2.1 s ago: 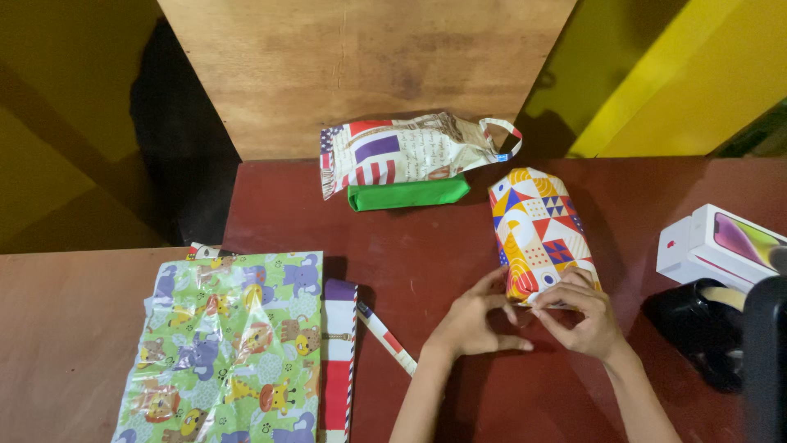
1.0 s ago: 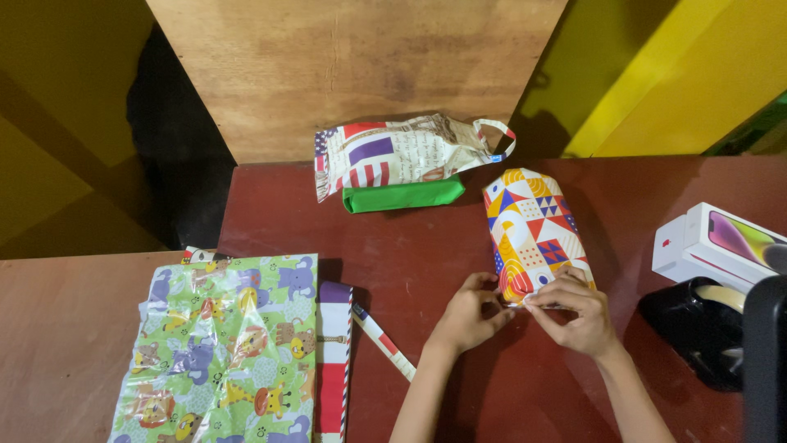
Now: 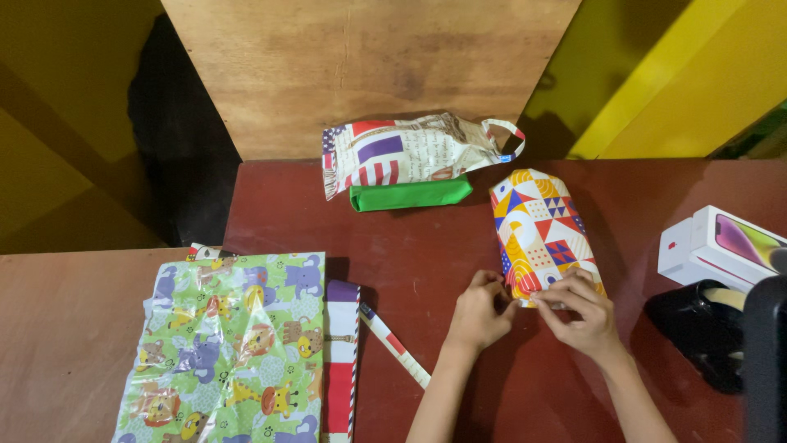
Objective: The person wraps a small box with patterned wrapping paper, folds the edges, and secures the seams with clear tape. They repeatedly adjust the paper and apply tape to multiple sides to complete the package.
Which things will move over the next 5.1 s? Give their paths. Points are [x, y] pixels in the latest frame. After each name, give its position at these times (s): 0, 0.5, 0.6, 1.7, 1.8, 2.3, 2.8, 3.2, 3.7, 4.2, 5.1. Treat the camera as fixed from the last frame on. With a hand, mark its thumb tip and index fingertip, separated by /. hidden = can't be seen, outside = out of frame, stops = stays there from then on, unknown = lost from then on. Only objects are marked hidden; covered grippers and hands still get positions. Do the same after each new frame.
left hand: [515, 303]/[506, 302] [517, 300]/[495, 291] [518, 304]/[499, 288] [505, 290]/[505, 283] [506, 291]/[503, 284] [486, 280]/[493, 267] [497, 300]/[493, 283] [510, 304]/[498, 282] [521, 303]/[504, 281] [538, 318]/[512, 304] [549, 333]/[559, 312]
right hand: [539, 301]/[538, 293] [540, 296]/[565, 284] [542, 295]/[567, 261] [551, 283]/[542, 268] [547, 289]/[539, 267] [545, 291]/[536, 268] [541, 287]/[535, 264] [548, 286]/[540, 264] [562, 318]/[584, 280] [582, 319]/[594, 292] [752, 338]/[755, 332]

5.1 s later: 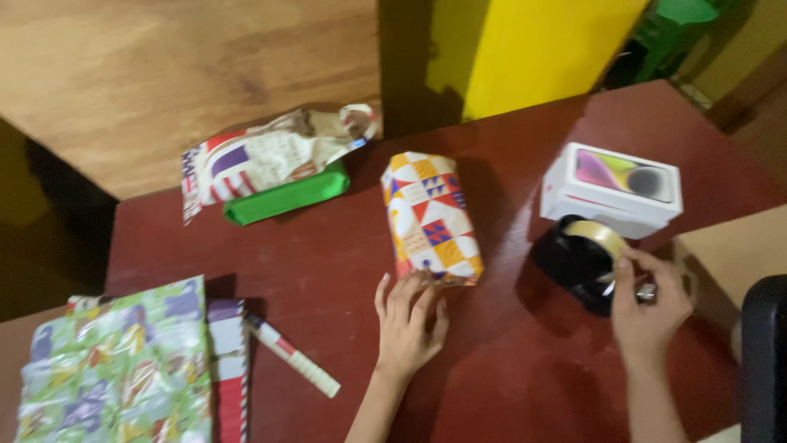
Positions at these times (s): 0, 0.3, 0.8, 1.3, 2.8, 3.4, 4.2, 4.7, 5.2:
piece of clear tape: hidden hidden [610, 275] [625, 271] [609, 286] [620, 293] [534, 335] [451, 312] [446, 279]
left hand: [441, 301]/[433, 282] [561, 311]/[560, 254] [628, 317]/[613, 239] [625, 312]/[611, 235] [625, 303]/[618, 242] [632, 303]/[615, 238] [537, 345]/[537, 333] [434, 325]/[429, 296] [427, 286]/[425, 276]
right hand: [621, 262]/[624, 255] [625, 273]/[619, 273] [614, 283]/[611, 284] [645, 284]/[637, 290] [617, 286]/[614, 290] [649, 296]/[637, 301] [538, 337]/[532, 331] [470, 313]/[463, 302] [466, 280]/[463, 270]

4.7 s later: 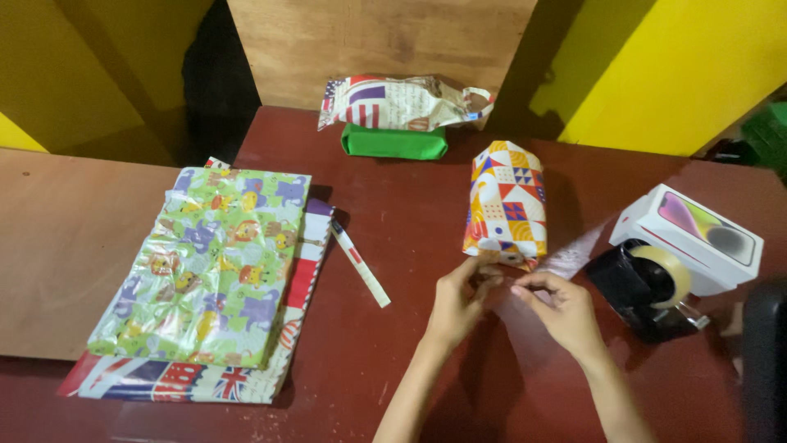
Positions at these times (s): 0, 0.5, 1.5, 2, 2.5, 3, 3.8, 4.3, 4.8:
box wrapped in geometric patterned paper: [507, 204] [510, 204] [510, 203] [509, 204] [516, 205] [512, 204] [510, 204] [514, 207] [503, 228]
piece of clear tape: [507, 282] [511, 254] [506, 247] [506, 247] [503, 247] [505, 249] [507, 250] hidden hidden
left hand: [492, 282]/[498, 255] [494, 252]/[495, 243] [490, 252]/[486, 243] [489, 249]/[487, 238] [487, 252]/[492, 242] [494, 256]/[499, 242] [492, 266]/[502, 245] [504, 264]/[499, 240] [469, 269]/[448, 203]
right hand: [520, 294]/[517, 283] [527, 264]/[527, 254] [518, 253]/[521, 248] [516, 251]/[520, 246] [520, 258]/[518, 247] [512, 262]/[514, 247] [514, 269]/[513, 253] [535, 262]/[556, 233] [581, 259]/[584, 252]

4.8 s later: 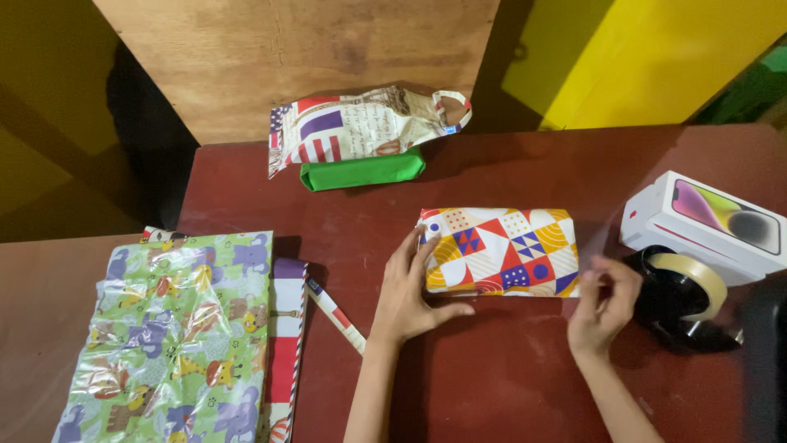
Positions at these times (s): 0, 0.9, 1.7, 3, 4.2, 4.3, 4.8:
box wrapped in geometric patterned paper: [499, 252] [469, 246] [472, 244] [466, 248] [520, 250] [514, 258] [523, 253]
left hand: [468, 310]/[433, 236] [479, 298]/[458, 291] [490, 289]/[471, 249] [495, 265]/[477, 224] [532, 327]/[441, 256] [539, 343]/[445, 264] [526, 317]/[464, 260]
right hand: [589, 272]/[591, 262] [542, 281]/[539, 253] [557, 268]/[561, 260] [542, 272]/[561, 249] [543, 290]/[529, 260] [532, 291]/[519, 276] [549, 287]/[525, 289]

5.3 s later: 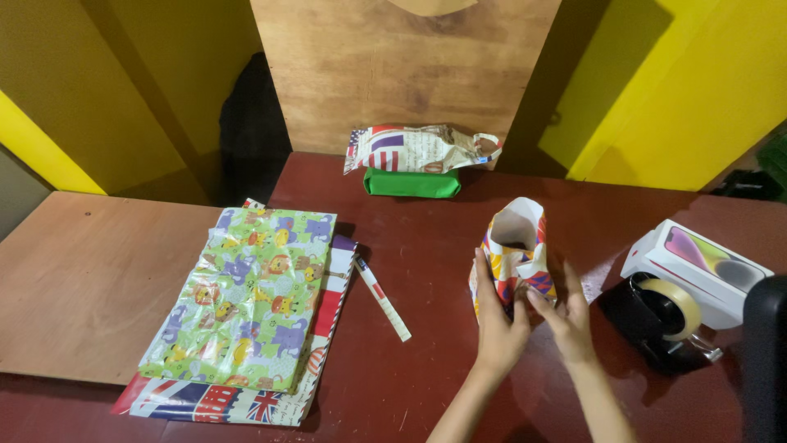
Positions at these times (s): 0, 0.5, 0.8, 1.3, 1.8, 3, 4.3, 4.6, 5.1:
box wrapped in geometric patterned paper: [514, 256] [531, 264] [518, 265] [523, 261] [516, 266] [509, 258] [518, 276] [515, 270] [511, 270]
left hand: [521, 292]/[476, 251] [519, 287]/[479, 253] [511, 294]/[476, 255] [510, 266]/[467, 236] [505, 274]/[470, 245] [535, 282]/[531, 274] [514, 273]/[519, 261] [539, 242]/[537, 243] [514, 233]/[522, 217]
right hand: [534, 292]/[553, 253] [548, 256]/[559, 249] [533, 271]/[546, 248] [527, 276]/[525, 273] [536, 275]/[544, 252] [562, 276]/[582, 253] [521, 306]/[529, 294] [515, 308]/[521, 290] [542, 306]/[544, 288]

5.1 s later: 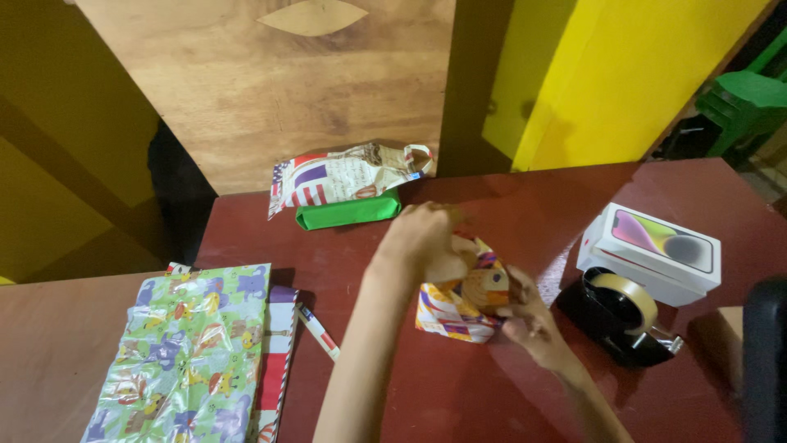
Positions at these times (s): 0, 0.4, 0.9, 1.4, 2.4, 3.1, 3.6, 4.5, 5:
box wrapped in geometric patterned paper: [462, 293] [472, 293] [463, 292] [475, 303] [460, 293] [452, 272] [448, 262] [467, 254] [466, 272]
left hand: [458, 254]/[464, 234] [451, 230]/[453, 235] [456, 240]/[444, 239] [472, 246]/[475, 248] [464, 238]/[461, 234] [480, 305]/[411, 279] [456, 298]/[421, 259] [445, 279]/[451, 246] [444, 284]/[400, 235]
right hand: [501, 325]/[499, 306] [505, 288]/[494, 281] [502, 290]/[494, 285] [496, 293]/[489, 289] [497, 287]/[488, 281] [486, 291]/[480, 286] [478, 277]/[468, 269] [492, 274]/[510, 231] [487, 315]/[502, 240]

